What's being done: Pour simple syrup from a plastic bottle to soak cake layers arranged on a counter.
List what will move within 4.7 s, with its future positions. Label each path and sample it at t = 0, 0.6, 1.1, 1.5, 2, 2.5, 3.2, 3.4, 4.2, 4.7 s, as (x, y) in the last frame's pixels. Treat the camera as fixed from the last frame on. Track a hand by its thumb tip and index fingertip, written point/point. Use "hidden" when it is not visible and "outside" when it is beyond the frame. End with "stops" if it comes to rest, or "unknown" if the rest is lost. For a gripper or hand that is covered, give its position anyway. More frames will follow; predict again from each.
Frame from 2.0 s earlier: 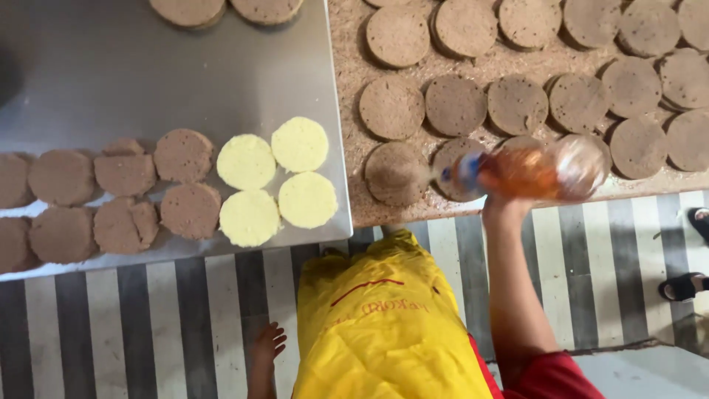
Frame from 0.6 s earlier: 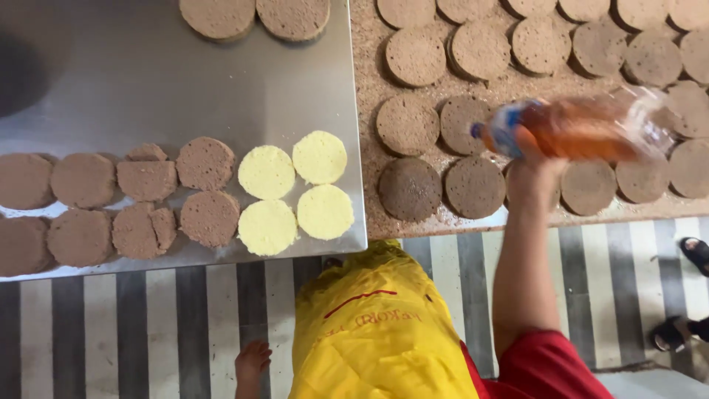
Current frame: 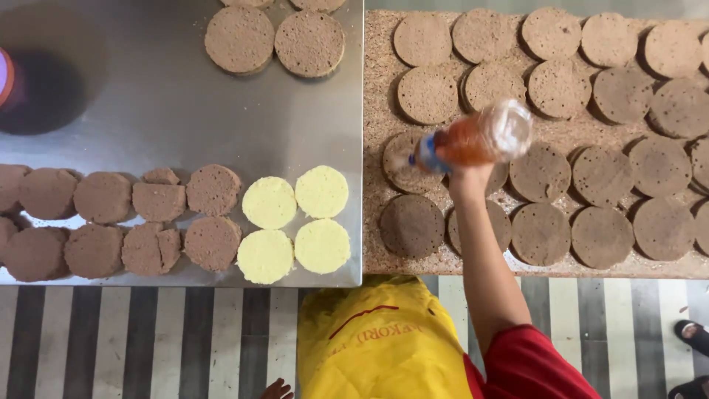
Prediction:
clear plastic syrup bottle with blue label: (474, 139) (435, 177) (470, 240) (488, 222) (513, 198) (488, 289) (560, 304) (591, 347) (416, 319) (555, 362)
left hand: (275, 373)/(284, 375) (231, 364)/(239, 364) (225, 365)/(231, 363) (239, 365)/(245, 359) (266, 370)/(271, 368) (264, 374)/(270, 370) (270, 389)/(274, 388) (267, 389)/(270, 385) outside (246, 359)/(250, 355)
right hand: (449, 150)/(475, 128) (407, 163)/(423, 146) (439, 245)/(469, 201) (432, 224)/(461, 196) (458, 210)/(496, 177) (444, 301)/(467, 261) (512, 306)/(547, 281) (521, 331)/(549, 302) (374, 331)/(387, 296) (492, 342)/(522, 319)

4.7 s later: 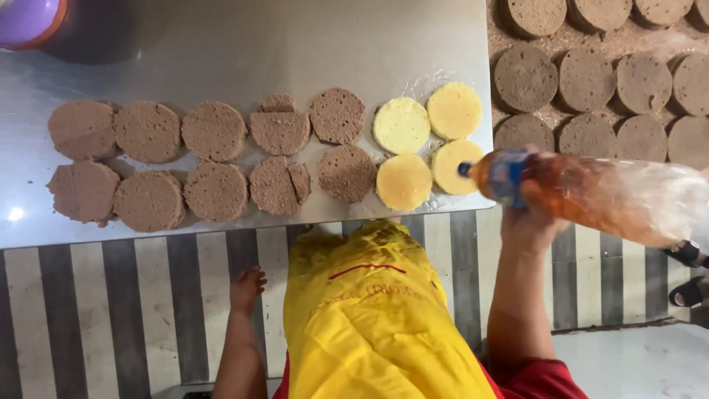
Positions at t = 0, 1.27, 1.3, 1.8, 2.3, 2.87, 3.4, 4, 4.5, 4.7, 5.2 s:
clear plastic syrup bottle with blue label: (589, 192) (598, 141) (590, 140) (501, 115) (525, 136) (502, 80) (476, 81) (468, 114) (482, 99) (463, 101) (469, 177)
left hand: (258, 269)/(262, 267) (259, 290)/(263, 287) (258, 290)/(263, 287) (259, 300)/(264, 298) (256, 296)/(259, 295) (257, 311)/(262, 309) (253, 304)/(258, 303) (245, 297)/(250, 293) (246, 296)/(252, 293) (250, 299)/(255, 298) (242, 288)/(248, 285)
right hand: (524, 187)/(554, 160) (527, 143)/(557, 108) (518, 148)/(546, 109) (452, 137)/(475, 113) (478, 150)/(523, 115) (446, 102)/(476, 73) (432, 105)/(465, 74) (423, 107)/(462, 76) (432, 114)/(464, 90) (424, 123)/(462, 90) (423, 184)/(451, 151)

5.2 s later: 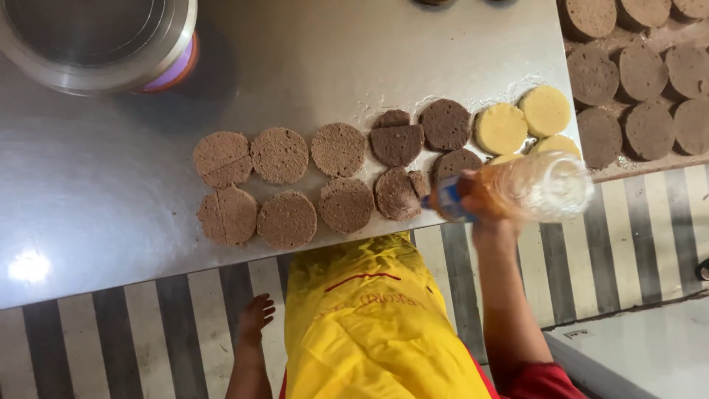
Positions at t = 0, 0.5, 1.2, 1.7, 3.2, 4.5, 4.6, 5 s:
clear plastic syrup bottle with blue label: (513, 190) (560, 167) (452, 186) (462, 170) (565, 141) (505, 186) (471, 178) (468, 202)
left hand: (264, 294)/(269, 291) (255, 299)/(257, 298) (249, 299)/(253, 296) (262, 321)/(265, 321) (290, 279)/(299, 280) (250, 326)/(255, 326) (259, 333)/(263, 336) (244, 304)/(249, 300)
right hand: (466, 195)/(494, 164) (511, 181)/(535, 166) (410, 195)/(435, 163) (425, 176)/(446, 157) (503, 148)/(527, 120) (452, 192)/(473, 167) (428, 194)/(453, 170) (427, 218)/(451, 205)

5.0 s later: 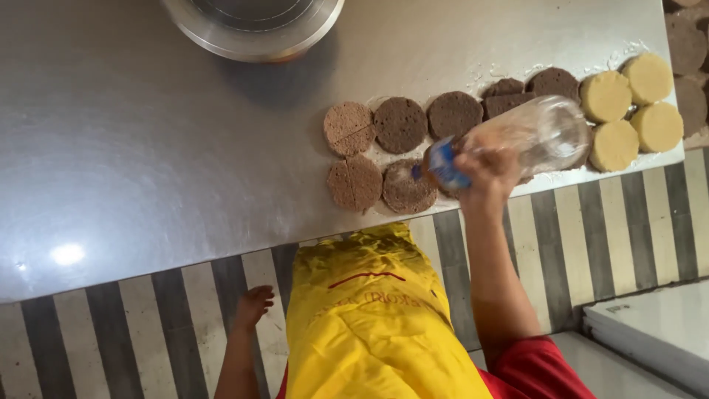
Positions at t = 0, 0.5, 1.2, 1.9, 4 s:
clear plastic syrup bottle with blue label: (510, 144) (579, 162) (543, 96) (597, 53) (581, 231)
left hand: (266, 287)/(270, 284) (396, 233)/(395, 223) (346, 270)/(349, 266) (315, 298)/(316, 297) outside
right hand: (467, 165)/(492, 150) (531, 172)/(554, 154) (508, 119)/(535, 96) (548, 65)/(568, 50) (531, 262)/(524, 245)

